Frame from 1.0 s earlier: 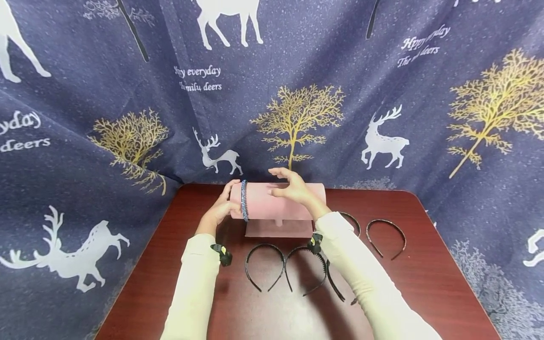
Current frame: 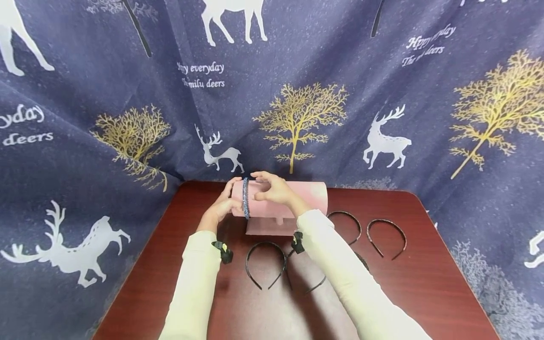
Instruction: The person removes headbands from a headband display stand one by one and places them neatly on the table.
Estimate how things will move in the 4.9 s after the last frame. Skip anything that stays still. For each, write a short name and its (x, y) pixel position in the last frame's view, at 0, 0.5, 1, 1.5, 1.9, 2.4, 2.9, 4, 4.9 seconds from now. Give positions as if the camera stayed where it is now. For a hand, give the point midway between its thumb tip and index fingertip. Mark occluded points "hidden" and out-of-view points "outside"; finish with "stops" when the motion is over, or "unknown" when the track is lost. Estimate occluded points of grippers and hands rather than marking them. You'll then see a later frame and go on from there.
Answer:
blue beaded headband: (246, 197) (245, 198) (245, 198) (247, 198) (248, 198) (253, 197) (261, 196) (272, 197) (280, 196)
right hand: (251, 186) (246, 191) (245, 191) (245, 191) (244, 191) (249, 190) (257, 189) (269, 189) (277, 188)

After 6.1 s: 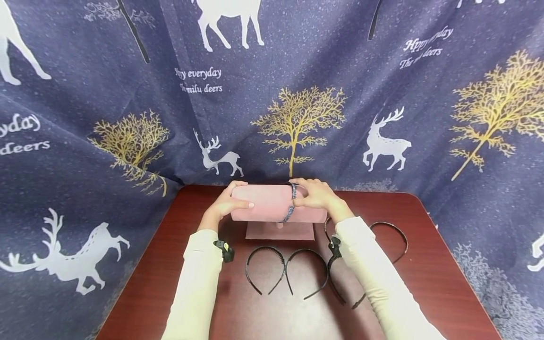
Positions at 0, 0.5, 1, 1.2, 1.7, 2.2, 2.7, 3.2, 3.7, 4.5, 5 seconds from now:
blue beaded headband: (293, 201) (300, 200) (306, 201) (309, 201) (315, 201) (321, 200) (326, 201) (329, 202) (333, 202) (343, 200) (357, 207)
right hand: (290, 192) (298, 191) (302, 191) (305, 191) (312, 191) (317, 192) (323, 193) (327, 195) (332, 197) (343, 197) (358, 208)

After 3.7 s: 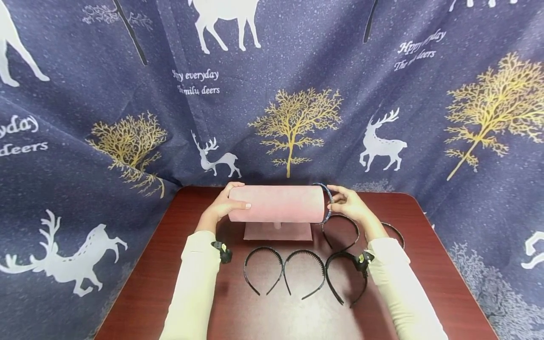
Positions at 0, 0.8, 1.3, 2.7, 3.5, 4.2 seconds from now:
blue beaded headband: (330, 202) (340, 200) (354, 207) (388, 231) (400, 258) (401, 275)
right hand: (328, 197) (340, 197) (355, 208) (398, 237) (412, 257) (406, 271)

